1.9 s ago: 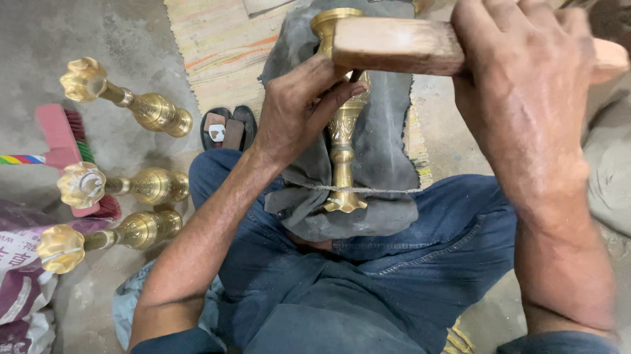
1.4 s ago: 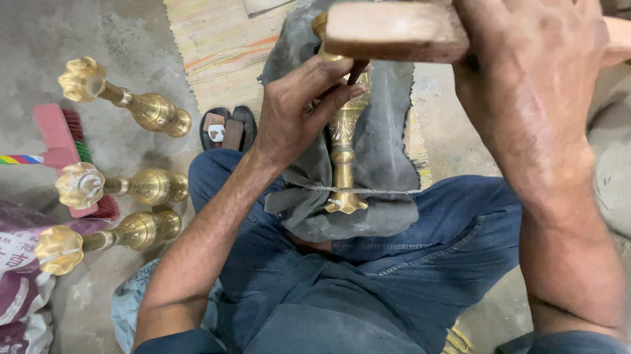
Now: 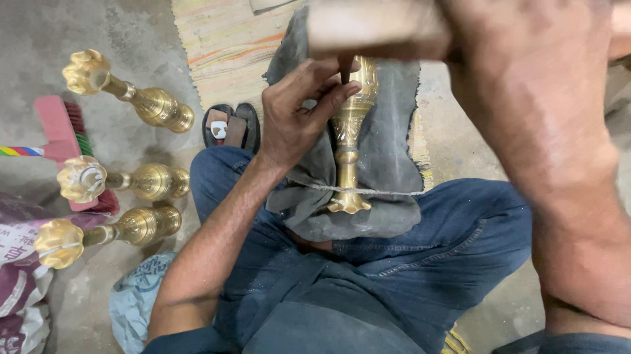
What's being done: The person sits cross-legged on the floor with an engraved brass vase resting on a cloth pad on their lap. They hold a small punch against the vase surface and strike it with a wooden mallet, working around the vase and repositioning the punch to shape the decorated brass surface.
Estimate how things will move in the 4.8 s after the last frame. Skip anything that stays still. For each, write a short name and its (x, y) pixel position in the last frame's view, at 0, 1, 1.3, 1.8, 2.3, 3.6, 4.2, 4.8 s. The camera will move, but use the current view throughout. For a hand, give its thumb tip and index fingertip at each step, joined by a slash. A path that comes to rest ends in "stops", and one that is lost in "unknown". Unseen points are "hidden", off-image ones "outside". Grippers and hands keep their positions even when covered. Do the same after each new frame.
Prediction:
wooden mallet block: (483, 28) (457, 24) (446, 41) (446, 39) (481, 50) (381, 162) (362, 165) (435, 98)
small dark metal punch: (345, 71) (341, 82) (338, 91) (338, 88) (265, 94) (320, 157) (312, 143) (273, 84)
thin grey rope: (359, 192) (359, 192) (359, 192) (359, 192) (359, 192) (342, 177) (329, 188) (348, 119)
left hand: (353, 90)/(348, 61) (351, 99)/(347, 74) (349, 97)/(344, 77) (351, 99)/(348, 79) (280, 98)/(273, 82) (332, 143)/(328, 127) (323, 140)/(327, 123) (279, 66)/(281, 58)
right hand: (482, 61)/(468, 33) (485, 61)/(477, 35) (477, 62)/(473, 37) (473, 50)/(471, 23) (473, 61)/(499, 46) (358, 179)/(374, 157) (345, 188)/(358, 166) (414, 129)/(433, 113)

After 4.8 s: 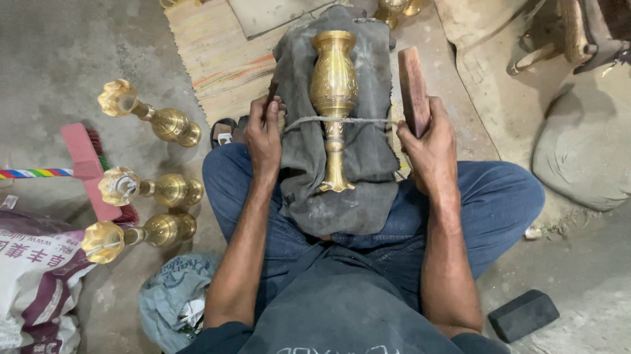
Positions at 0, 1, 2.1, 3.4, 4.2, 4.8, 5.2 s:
wooden mallet block: (415, 96) (356, 141) (371, 140) (327, 196) (344, 216) (332, 213) (340, 216)
small dark metal punch: (271, 96) (316, 196) (320, 187) (248, 182) (295, 150) (297, 143) (303, 151)
engraved brass vase: (334, 108) (331, 104) (338, 81) (331, 93) stops
left hand: (276, 80)/(276, 74) (323, 179)/(341, 161) (326, 176)/(332, 149) (261, 182)/(247, 167) (308, 159)/(303, 142) (307, 153)/(300, 131) (315, 158)/(308, 141)
right hand: (399, 125)/(414, 110) (351, 161)/(368, 130) (361, 164)/(375, 143) (321, 195)/(307, 183) (336, 212)/(325, 188) (326, 211)/(312, 191) (336, 221)/(321, 200)

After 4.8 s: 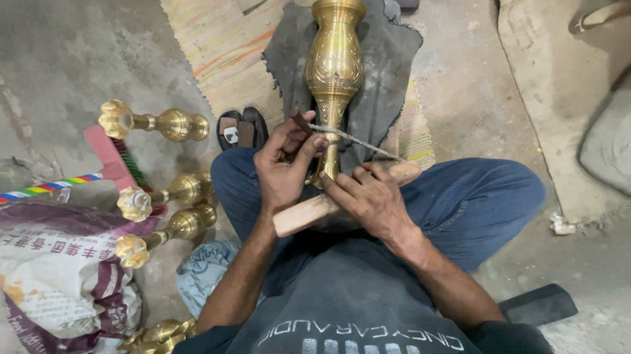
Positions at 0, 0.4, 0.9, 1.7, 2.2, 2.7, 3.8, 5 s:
wooden mallet block: (345, 198) (351, 203) (401, 94) (404, 82) (409, 81) (416, 90) (415, 83) (396, 72)
small dark metal punch: (307, 130) (313, 138) (334, 129) (325, 142) (326, 141) (325, 145) (327, 144) (326, 136)
left hand: (317, 140)/(309, 116) (325, 146)/(318, 126) (341, 149)/(329, 125) (337, 152)/(325, 138) stops
right hand: (339, 196)/(324, 177) (348, 208)/(333, 188) (409, 120)/(399, 66) (395, 97)/(393, 69) (404, 94)/(414, 67) (409, 90)/(414, 70) (401, 82)/(405, 66) (401, 87)/(400, 62)

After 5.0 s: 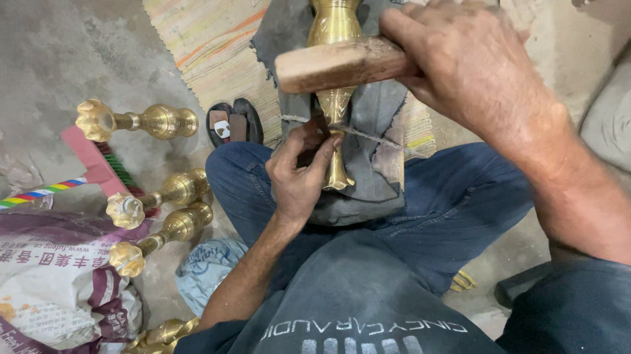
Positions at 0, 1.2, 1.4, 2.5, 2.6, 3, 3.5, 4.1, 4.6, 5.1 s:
wooden mallet block: (396, 56) (383, 63) (389, 71) (406, 70) (408, 65) (382, 59) (407, 72) (382, 64) (388, 70) (417, 75)
right hand: (401, 72)/(401, 45) (400, 85)/(395, 46) (403, 83)/(400, 47) (391, 73)/(398, 51) (395, 77)/(401, 50) (397, 87)/(398, 53) (396, 77)/(397, 53) (395, 85)/(403, 51) (399, 81)/(402, 60) (408, 82)/(407, 54)

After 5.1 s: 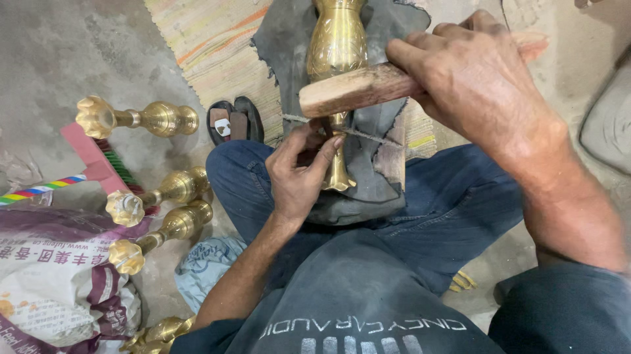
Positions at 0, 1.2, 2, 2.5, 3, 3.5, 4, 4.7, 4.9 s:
wooden mallet block: (419, 75) (386, 69) (410, 78) (411, 53) (420, 71) (408, 65) (356, 6) (405, 25) (401, 49)
small dark metal punch: (327, 128) (320, 130) (343, 123) (341, 116) (342, 119) (341, 117) (297, 121) (335, 120) (339, 120)
left hand: (336, 142)/(321, 125) (333, 144)/(319, 134) (351, 141)/(341, 122) (351, 139)/(341, 121) (352, 138)/(340, 119) (352, 137)/(341, 117) (314, 134)/(307, 115) (345, 139)/(333, 117) (345, 138)/(332, 116)
right hand: (410, 81)/(410, 54) (392, 85)/(399, 54) (406, 91)/(406, 64) (410, 86)/(412, 50) (414, 79)/(420, 49) (406, 79)/(410, 46) (353, 60)/outside (378, 69)/(403, 26) (400, 93)/(420, 56)

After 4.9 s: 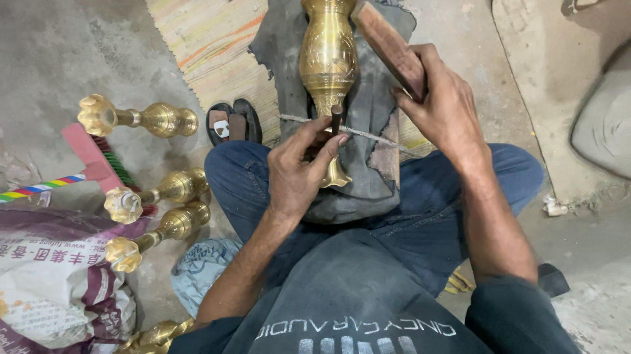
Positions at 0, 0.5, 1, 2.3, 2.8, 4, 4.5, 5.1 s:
wooden mallet block: (396, 54) (346, 198) (335, 198) (398, 85) (400, 82) (418, 93) (401, 84) (410, 94)
small dark metal punch: (335, 122) (279, 122) (299, 120) (329, 123) (331, 124) (333, 129) (331, 124) (333, 130)
left hand: (342, 140)/(328, 118) (295, 134)/(286, 116) (313, 134)/(303, 114) (338, 142)/(326, 118) (335, 141)/(324, 121) (339, 143)/(327, 122) stops
right hand: (395, 96)/(415, 61) (351, 193)/(322, 179) (342, 196)/(326, 182) (405, 104)/(409, 69) (417, 102)/(421, 80) (415, 103)/(424, 79) (405, 103)/(417, 72) (408, 104)/(419, 79)

